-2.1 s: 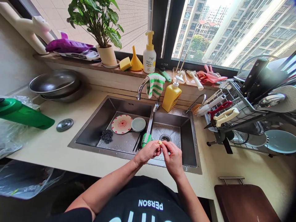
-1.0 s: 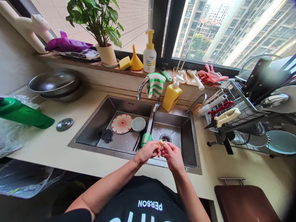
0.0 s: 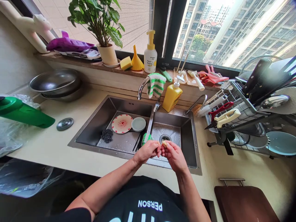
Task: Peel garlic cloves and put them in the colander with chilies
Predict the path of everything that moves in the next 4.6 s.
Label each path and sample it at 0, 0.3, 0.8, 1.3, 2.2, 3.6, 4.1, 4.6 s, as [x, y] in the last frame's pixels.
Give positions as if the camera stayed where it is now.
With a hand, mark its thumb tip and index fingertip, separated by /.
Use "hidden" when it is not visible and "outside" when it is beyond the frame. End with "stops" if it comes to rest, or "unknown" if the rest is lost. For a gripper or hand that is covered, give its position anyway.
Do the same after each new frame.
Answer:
garlic clove: [164, 144] [163, 146] [162, 147] [163, 141] [159, 142] [145, 148] [206, 208] outside
right hand: [166, 143]/[162, 144] [166, 146]/[162, 146] [164, 147]/[161, 148] [165, 144]/[161, 141] [160, 145]/[158, 142] [144, 152]/[147, 149] [212, 215]/[208, 205] outside

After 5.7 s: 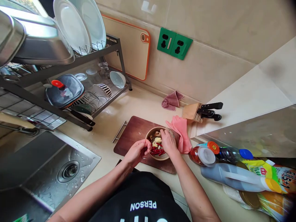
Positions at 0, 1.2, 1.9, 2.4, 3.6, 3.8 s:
left hand: [149, 144]/[149, 148] [146, 135]/[144, 140] [144, 137]/[142, 143] [140, 130]/[136, 140] unknown
right hand: [164, 136]/[160, 135] [167, 135]/[166, 131] [162, 135]/[160, 136] [165, 135]/[162, 134] unknown

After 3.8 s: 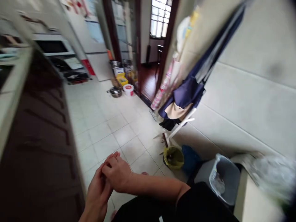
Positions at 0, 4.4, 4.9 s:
left hand: [109, 163]/[112, 157] [2, 54]/[8, 57] [20, 40]/[22, 43]

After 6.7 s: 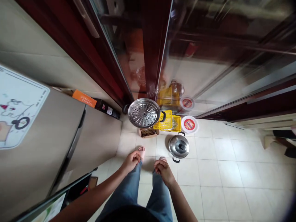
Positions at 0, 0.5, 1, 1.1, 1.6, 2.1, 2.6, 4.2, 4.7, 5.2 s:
piece of ginger root: hidden hidden hidden hidden [151, 134] [145, 131] [147, 130] [146, 132] [146, 132] hidden
left hand: [140, 161]/[141, 157] [145, 143]/[148, 142] unknown
right hand: [156, 163]/[155, 166] [157, 139]/[154, 140] [152, 139]/[151, 139] [152, 139]/[152, 140] [154, 135]/[153, 135] unknown

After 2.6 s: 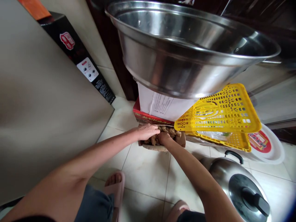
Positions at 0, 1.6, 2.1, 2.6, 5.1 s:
whole garlic bulb: hidden hidden [176, 140] [164, 146] hidden
left hand: [152, 134]/[156, 136] [163, 152]/[164, 154] unknown
right hand: [156, 140]/[156, 137] [166, 144]/[167, 143] [178, 144]/[173, 136] [173, 142]/[170, 136] unknown

